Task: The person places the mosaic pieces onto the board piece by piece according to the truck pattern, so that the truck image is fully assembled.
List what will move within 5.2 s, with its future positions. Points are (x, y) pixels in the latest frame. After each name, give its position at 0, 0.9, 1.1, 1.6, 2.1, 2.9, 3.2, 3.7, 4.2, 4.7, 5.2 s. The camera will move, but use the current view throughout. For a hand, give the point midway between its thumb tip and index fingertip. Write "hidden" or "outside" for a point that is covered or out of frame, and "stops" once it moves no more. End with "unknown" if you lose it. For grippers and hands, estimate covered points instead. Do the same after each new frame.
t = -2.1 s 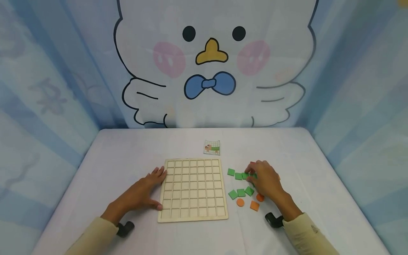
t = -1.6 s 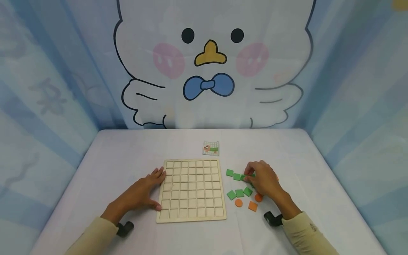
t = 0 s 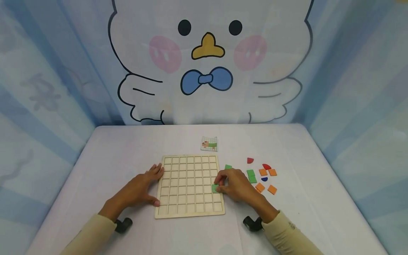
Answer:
green square tile: hidden (234, 172) (234, 173) (226, 175) (215, 180) stops
green square tile: (228, 167) (228, 167) (228, 167) (228, 167) (228, 167) (227, 167) (228, 167) (222, 170) (210, 181) (207, 188) (207, 189)
right hand: (218, 186) (234, 171) (235, 172) (228, 174) (216, 176) (225, 166) (228, 166) (223, 169) (211, 180) (208, 187) (221, 180)

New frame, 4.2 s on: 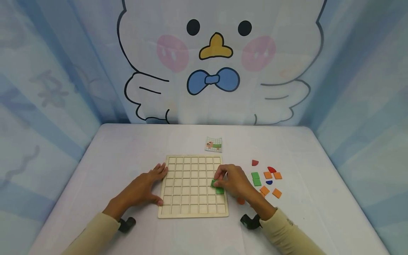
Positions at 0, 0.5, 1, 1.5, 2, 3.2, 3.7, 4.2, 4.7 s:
green square tile: (234, 193) (234, 193) (234, 193) (234, 192) (228, 185) (210, 181) stops
right hand: (215, 181) (212, 189) (225, 181) (234, 191) (230, 184) (211, 179) (227, 173) (253, 178) (252, 181)

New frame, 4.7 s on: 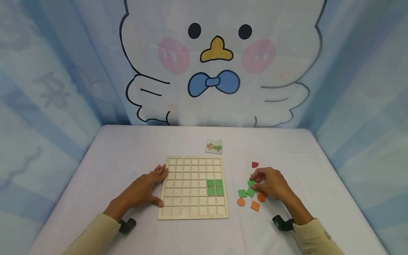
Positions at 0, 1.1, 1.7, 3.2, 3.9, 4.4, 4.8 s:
green square tile: (251, 184) (208, 188) (204, 191) stops
green square tile: (251, 192) (251, 192) (251, 192) (250, 192) (246, 189) (217, 185) (199, 188)
right hand: (252, 183) (210, 186) (205, 189) (247, 191) (246, 188) (219, 183) (201, 186)

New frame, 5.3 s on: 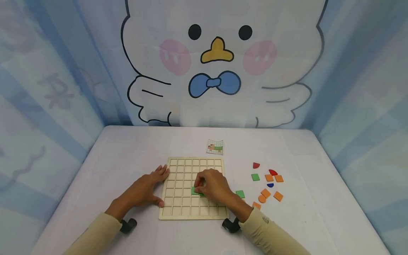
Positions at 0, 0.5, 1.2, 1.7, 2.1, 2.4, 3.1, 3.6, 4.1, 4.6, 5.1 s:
green square tile: (240, 194) (240, 194) (240, 194) (239, 193) (239, 192) (226, 186) (203, 182) stops
green square tile: (256, 177) (256, 177) (256, 177) (256, 177) (256, 177) (256, 177) (256, 177) (256, 177) (255, 176) (254, 176) (247, 177)
right hand: (196, 188) (196, 191) (224, 185) (238, 191) (237, 193) (228, 185) (204, 179) (208, 181) (225, 175) (253, 175) (246, 177)

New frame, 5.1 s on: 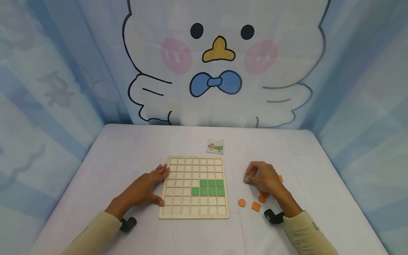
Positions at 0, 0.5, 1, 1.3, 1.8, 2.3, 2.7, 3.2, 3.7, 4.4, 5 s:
green square tile: (247, 177) (214, 177) (197, 178) (196, 182) stops
orange square tile: (256, 207) (256, 207) (256, 207) (256, 207) (256, 207) (256, 207) (256, 207) (251, 204) (234, 193) (193, 186) (187, 191)
right hand: (246, 177) (215, 176) (197, 178) (195, 182) (207, 180) (234, 187) (251, 199) (252, 203) (234, 190) (195, 185) (189, 189)

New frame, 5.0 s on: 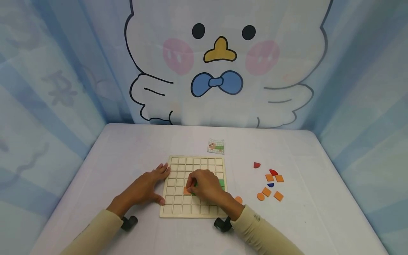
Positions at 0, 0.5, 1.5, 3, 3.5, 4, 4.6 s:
orange square tile: (266, 192) (266, 192) (266, 190) (261, 187) (229, 181) (197, 179) (189, 181)
orange round tile: (261, 196) (261, 196) (259, 195) (256, 187) stops
right hand: (189, 189) (209, 186) (259, 192) (259, 189) (229, 179) (197, 178) (189, 181)

